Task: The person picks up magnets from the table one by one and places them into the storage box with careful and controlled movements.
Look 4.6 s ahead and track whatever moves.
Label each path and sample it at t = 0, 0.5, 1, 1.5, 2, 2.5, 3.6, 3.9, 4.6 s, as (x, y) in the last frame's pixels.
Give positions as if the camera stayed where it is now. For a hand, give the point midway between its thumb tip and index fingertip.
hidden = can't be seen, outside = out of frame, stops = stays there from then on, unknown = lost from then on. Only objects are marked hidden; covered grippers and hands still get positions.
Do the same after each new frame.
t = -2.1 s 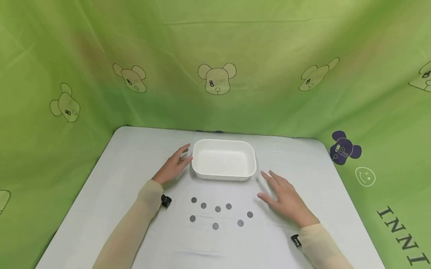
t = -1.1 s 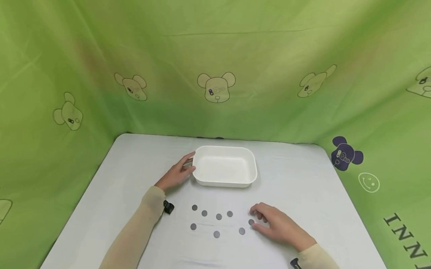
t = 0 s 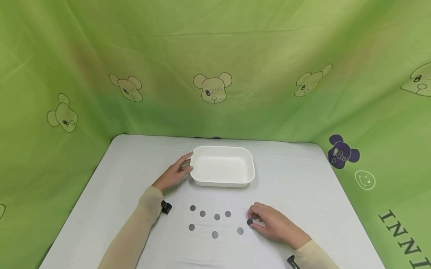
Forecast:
round dark gray magnet: (250, 222) (250, 224) (248, 224) (247, 219) (245, 201) (244, 184) (229, 165) (226, 161) (222, 162)
right hand: (261, 222) (261, 224) (260, 225) (260, 219) (258, 202) (256, 186) (242, 166) (239, 163) (235, 163)

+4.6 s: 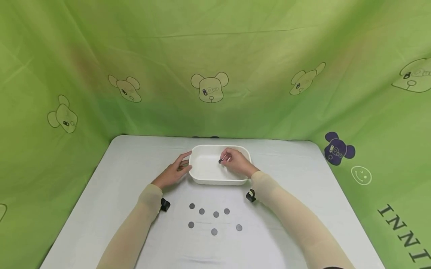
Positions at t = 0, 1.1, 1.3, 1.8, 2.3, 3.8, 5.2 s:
right hand: (233, 162) (234, 163) (234, 163) (235, 162) (234, 162) (244, 180) (239, 210)

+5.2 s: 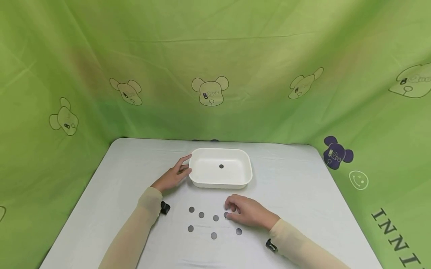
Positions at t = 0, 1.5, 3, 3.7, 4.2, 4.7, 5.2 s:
round dark gray magnet: (226, 215) (226, 215) (224, 217) (224, 216) (224, 210) (226, 197) (231, 189)
right hand: (238, 212) (238, 215) (235, 217) (235, 217) (237, 210) (238, 199) (243, 189)

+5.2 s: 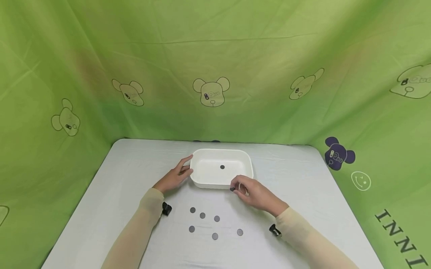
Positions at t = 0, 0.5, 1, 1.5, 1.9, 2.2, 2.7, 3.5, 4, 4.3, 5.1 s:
round dark gray magnet: (232, 189) (232, 182) (231, 175) (230, 172) (229, 170) (228, 169) (226, 169) (226, 171) stops
right hand: (244, 190) (244, 183) (244, 177) (242, 173) (241, 171) (240, 170) (238, 170) stops

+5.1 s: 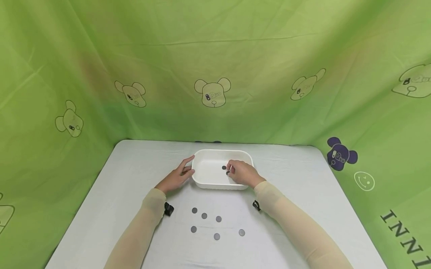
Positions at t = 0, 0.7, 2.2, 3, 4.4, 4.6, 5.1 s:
right hand: (239, 173) (238, 171) (249, 191) (251, 218) (253, 230) stops

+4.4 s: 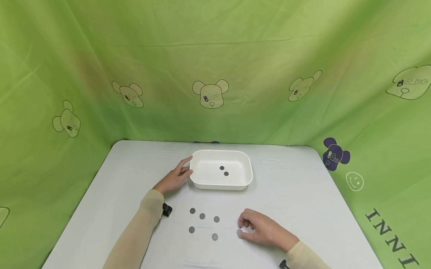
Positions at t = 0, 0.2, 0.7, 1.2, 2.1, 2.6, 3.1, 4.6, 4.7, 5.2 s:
round dark gray magnet: (239, 232) (239, 232) (239, 233) (238, 233) (237, 235) (236, 235) (233, 226) (230, 198) (229, 195) (227, 186)
right hand: (251, 231) (251, 231) (250, 232) (250, 233) (247, 235) (246, 236) (245, 226) (241, 198) (241, 197) (239, 187)

